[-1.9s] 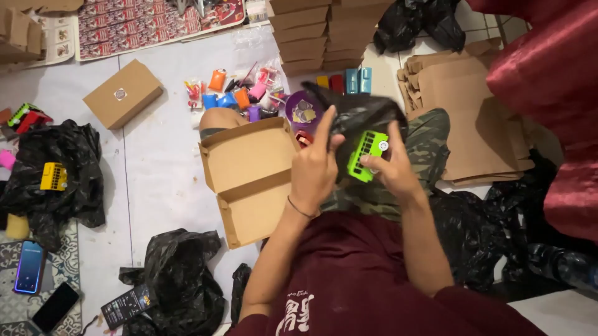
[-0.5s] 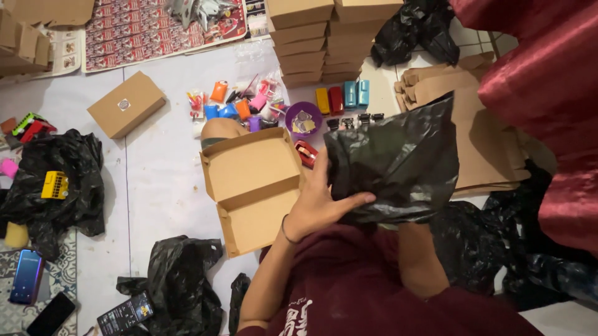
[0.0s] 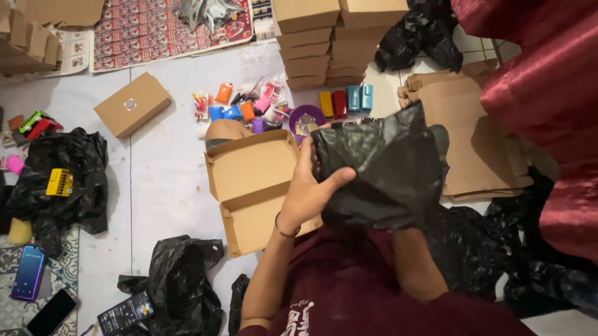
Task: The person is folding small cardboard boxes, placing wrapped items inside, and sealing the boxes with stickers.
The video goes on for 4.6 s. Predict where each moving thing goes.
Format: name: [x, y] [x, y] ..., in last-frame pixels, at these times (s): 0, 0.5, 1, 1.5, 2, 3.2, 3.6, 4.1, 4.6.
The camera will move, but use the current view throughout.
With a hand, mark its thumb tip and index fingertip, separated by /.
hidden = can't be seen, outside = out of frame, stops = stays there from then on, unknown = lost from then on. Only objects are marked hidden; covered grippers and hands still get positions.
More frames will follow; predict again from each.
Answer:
black plastic wrapping bag: [378, 171] [363, 168] [326, 157] [283, 141] [277, 155] [307, 169] [307, 177] [300, 173] [314, 175]
left hand: [357, 173]/[327, 125] [338, 168]/[314, 130] [300, 159]/[265, 126] [265, 149]/[231, 127] [260, 161]/[228, 139] [303, 170]/[290, 154] [307, 172]/[293, 153] [278, 152]/[280, 141] [280, 161]/[275, 140]
right hand: [400, 224]/[416, 223] [352, 205]/[364, 205] [344, 215]/[354, 218] [382, 141]/[378, 128] [363, 135]/[350, 127] [309, 164]/[299, 132] [312, 166]/[300, 132] [313, 164]/[295, 142] [348, 139]/[340, 140]

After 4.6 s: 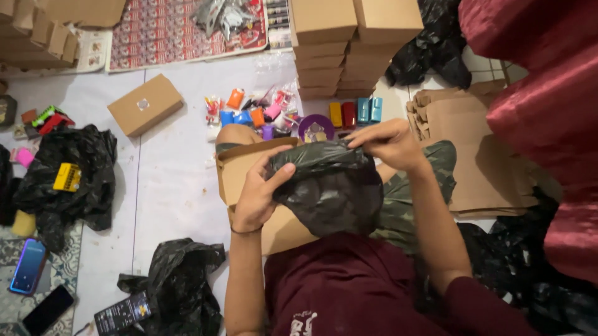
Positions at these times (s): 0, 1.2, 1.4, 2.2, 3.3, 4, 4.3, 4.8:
black plastic wrapping bag: [327, 182] [323, 176] [320, 175] [307, 176] [315, 161] [302, 163] [307, 158] [334, 162]
left hand: [296, 166]/[291, 145] [309, 177]/[301, 156] [307, 181]/[299, 157] [299, 158]/[300, 150] [309, 179]/[293, 143] [298, 162]/[295, 151] [294, 159]/[287, 146] [318, 180]/[320, 155]
right hand: [362, 148]/[354, 148] [333, 171]/[320, 138] [331, 176]/[319, 139] [334, 165]/[309, 157] [330, 178]/[315, 142] [324, 156]/[301, 156] [340, 133]/[314, 130] [346, 139]/[343, 128]

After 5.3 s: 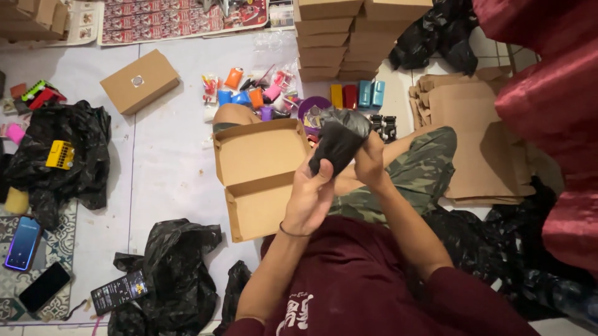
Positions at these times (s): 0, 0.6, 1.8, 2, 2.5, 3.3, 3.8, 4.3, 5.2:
black plastic wrapping bag: [338, 142] [329, 139] [302, 181] [301, 183] [277, 207] [249, 190] [245, 175] [230, 177] [247, 168]
brown cardboard box with hinged lid: [266, 179] [266, 179] [266, 179] [266, 179] [271, 173] [269, 154] [266, 135] [237, 129] [248, 119]
left hand: [328, 158]/[331, 136] [338, 161]/[319, 144] [287, 190]/[261, 172] [244, 198]/[214, 183] [243, 213]/[235, 193] [224, 198]/[246, 176] [229, 179]/[248, 158] [195, 185]/[213, 167] [217, 177]/[234, 155]
right hand: [356, 138]/[346, 131] [329, 153]/[329, 140] [300, 180]/[305, 165] [298, 184]/[302, 166] [282, 207]/[271, 191] [254, 191]/[249, 180] [248, 191]/[245, 154] [346, 118]/[341, 111] [317, 101]/[324, 107]

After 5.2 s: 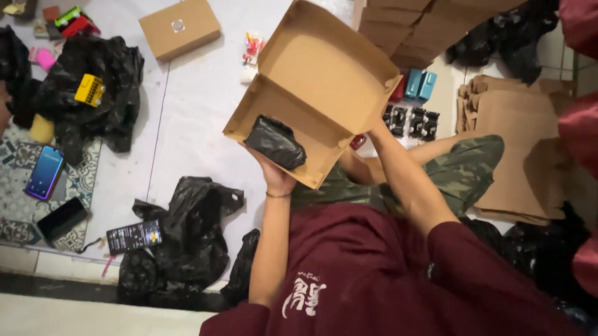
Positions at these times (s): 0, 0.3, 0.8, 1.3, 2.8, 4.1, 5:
black plastic wrapping bag: [276, 143] [271, 140] [258, 149] [286, 152] [395, 142] [388, 142] [398, 141]
brown cardboard box with hinged lid: [310, 101] [304, 95] [283, 96] [321, 91] [462, 90] [445, 94] [425, 93]
small round logo sticker: hidden hidden hidden [477, 56] [492, 115] [423, 109] [403, 109]
left hand: [244, 147]/[264, 126] [240, 146]/[261, 123] [229, 165]/[239, 132] [246, 170]/[269, 131] [352, 139]/[386, 121] [342, 137]/[370, 112] [327, 137]/[364, 113]
right hand: [359, 82]/[363, 89] [375, 78]/[379, 85] [383, 53]/[377, 46] [477, 62]/[484, 47] [503, 124]/[506, 102] [431, 119]/[432, 113] [404, 151]/[405, 129]

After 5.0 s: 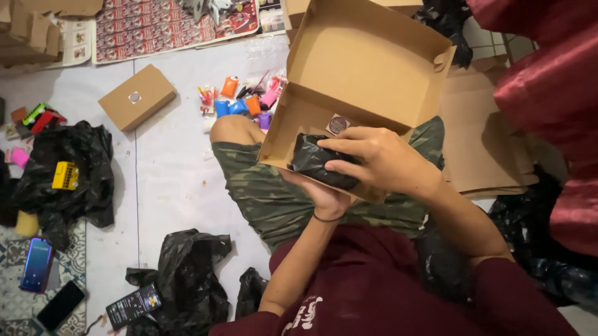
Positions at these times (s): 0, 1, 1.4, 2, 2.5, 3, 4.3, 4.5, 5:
black plastic wrapping bag: [320, 161] [217, 196] [196, 208] hidden hidden hidden hidden hidden hidden
brown cardboard box with hinged lid: [353, 105] [207, 145] [182, 188] [168, 190] [200, 136] [274, 88] [294, 92] [317, 101] [317, 112]
small round logo sticker: [338, 124] [205, 167] [183, 186] hidden hidden hidden hidden hidden hidden
left hand: [275, 168]/[307, 137] [180, 225]/[185, 188] [156, 247]/[165, 203] [152, 236]/[163, 198] [164, 173]/[188, 138] [237, 103]/[279, 92] [302, 112]/[302, 103] [333, 120]/[317, 112] [308, 148]/[257, 127]
right hand: [328, 168]/[324, 148] [265, 139]/[250, 126] [228, 176]/[211, 156] [228, 176]/[194, 174] [279, 136]/[242, 127] [354, 115]/[324, 95] [368, 123]/[361, 65] [366, 113]/[385, 67] [370, 110]/[368, 78]

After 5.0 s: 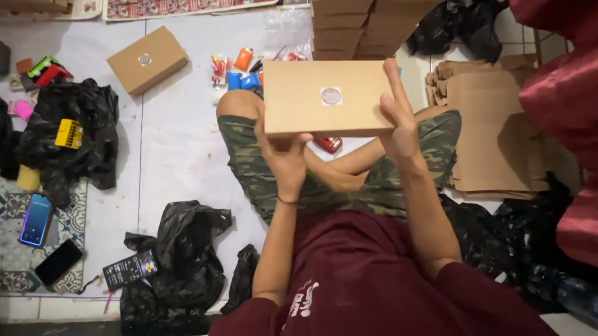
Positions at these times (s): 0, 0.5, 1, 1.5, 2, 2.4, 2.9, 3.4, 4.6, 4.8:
brown cardboard box with hinged lid: [329, 97] [283, 145] [276, 152] [278, 147] [279, 142] [279, 143] [279, 142] [275, 140] [281, 137] [283, 136]
piece of clear tape: hidden hidden hidden hidden hidden hidden hidden [338, 148] [309, 148] [281, 150]
left hand: [316, 134]/[265, 106] [279, 158]/[226, 149] [278, 168]/[280, 147] [276, 165]/[277, 146] [275, 164]/[275, 145] [275, 165]/[275, 146] [274, 164]/[273, 145] [271, 163]/[267, 141] [275, 158]/[271, 138] [276, 156]/[274, 138]
right hand: [385, 100]/[385, 65] [323, 119]/[315, 107] [292, 120]/[292, 114] [335, 140]/[340, 138] [322, 137]/[335, 142] [330, 139]/[343, 139] [336, 150]/[344, 149] [338, 150]/[336, 153] [309, 149]/[306, 143] [282, 157]/[281, 148]

